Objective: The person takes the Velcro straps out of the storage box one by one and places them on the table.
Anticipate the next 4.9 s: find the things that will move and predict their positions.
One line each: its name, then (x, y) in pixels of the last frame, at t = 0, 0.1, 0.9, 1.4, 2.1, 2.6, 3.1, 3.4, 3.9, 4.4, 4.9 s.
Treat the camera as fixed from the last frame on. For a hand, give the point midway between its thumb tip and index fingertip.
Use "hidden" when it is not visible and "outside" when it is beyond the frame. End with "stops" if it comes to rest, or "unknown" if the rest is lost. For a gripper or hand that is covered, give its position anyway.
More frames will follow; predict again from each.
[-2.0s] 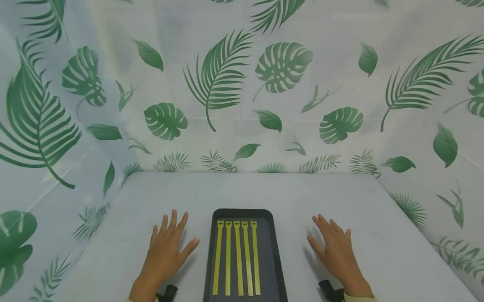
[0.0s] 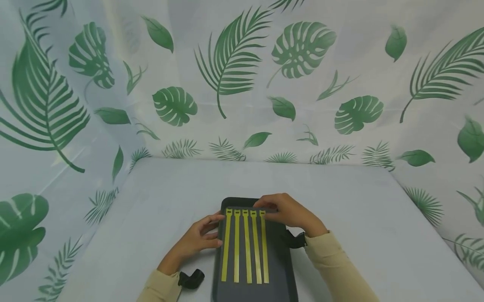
yellow Velcro strap: (227, 245) (227, 245) (227, 245) (226, 245) (226, 244) (227, 236) (229, 221) (231, 217) (240, 216) (247, 213) (260, 212)
right hand: (267, 213) (263, 213) (239, 227) (236, 230) (235, 233) (236, 230) (237, 219) (239, 217) (247, 215) (254, 212) (266, 207)

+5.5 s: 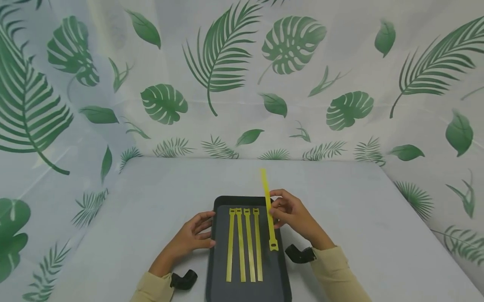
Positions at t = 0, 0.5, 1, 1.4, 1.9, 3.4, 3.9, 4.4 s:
yellow Velcro strap: (268, 209) (286, 213) (295, 218) (294, 226) (294, 236) (289, 251) stops
right hand: (276, 203) (291, 205) (300, 211) (299, 220) (299, 231) (291, 217) (282, 213) (273, 212)

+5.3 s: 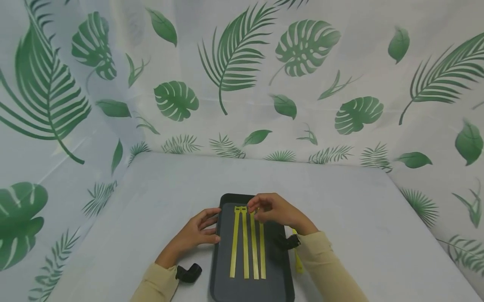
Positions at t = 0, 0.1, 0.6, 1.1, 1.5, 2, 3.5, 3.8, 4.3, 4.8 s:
yellow Velcro strap: (235, 242) (235, 242) (235, 242) (235, 242) (235, 242) (234, 241) (230, 222) (232, 220) (237, 218) (245, 217)
right hand: (259, 212) (257, 212) (249, 218) (244, 224) (242, 227) (242, 229) (240, 220) (242, 220) (246, 219) (253, 219)

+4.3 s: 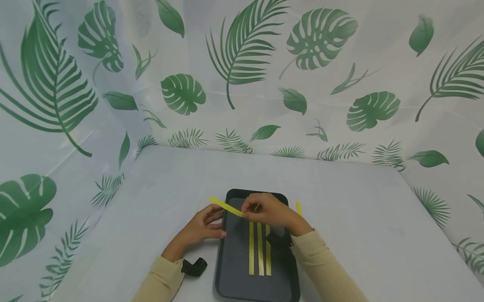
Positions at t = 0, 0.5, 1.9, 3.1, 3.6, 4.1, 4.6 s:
yellow Velcro strap: (243, 215) (251, 214) (290, 215) (317, 229) (324, 235) (327, 237) (327, 238)
right hand: (252, 215) (259, 216) (292, 209) (314, 219) (318, 223) (320, 228) (321, 232)

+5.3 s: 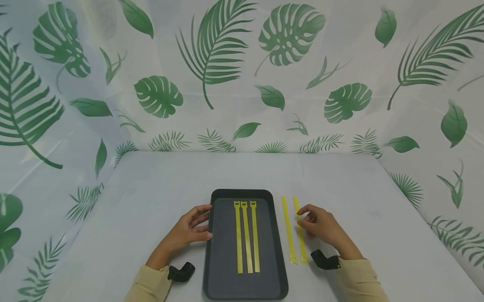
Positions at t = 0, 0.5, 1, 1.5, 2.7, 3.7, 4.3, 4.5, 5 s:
yellow Velcro strap: (239, 237) (239, 237) (239, 237) (239, 237) (239, 237) (239, 236) (233, 232) (232, 228) (230, 218)
right hand: (305, 220) (291, 214) (278, 211) (267, 212) (248, 221) (244, 223) (241, 225) (241, 223) (238, 216)

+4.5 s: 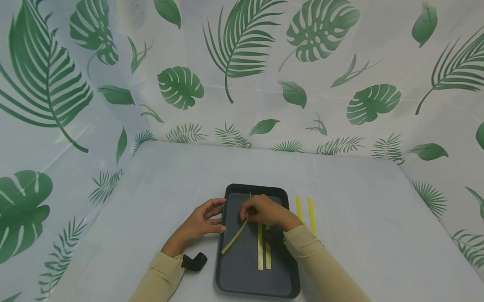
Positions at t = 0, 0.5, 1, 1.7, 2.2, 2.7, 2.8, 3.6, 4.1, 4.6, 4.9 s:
yellow Velcro strap: (245, 223) (244, 213) (255, 206) (263, 203) (274, 204) (288, 207) (291, 208) (309, 220) (318, 226) (322, 231) (323, 233)
right hand: (254, 219) (253, 212) (259, 207) (270, 208) (280, 200) (295, 200) (297, 201) (317, 211) (324, 217) (329, 223) (330, 224)

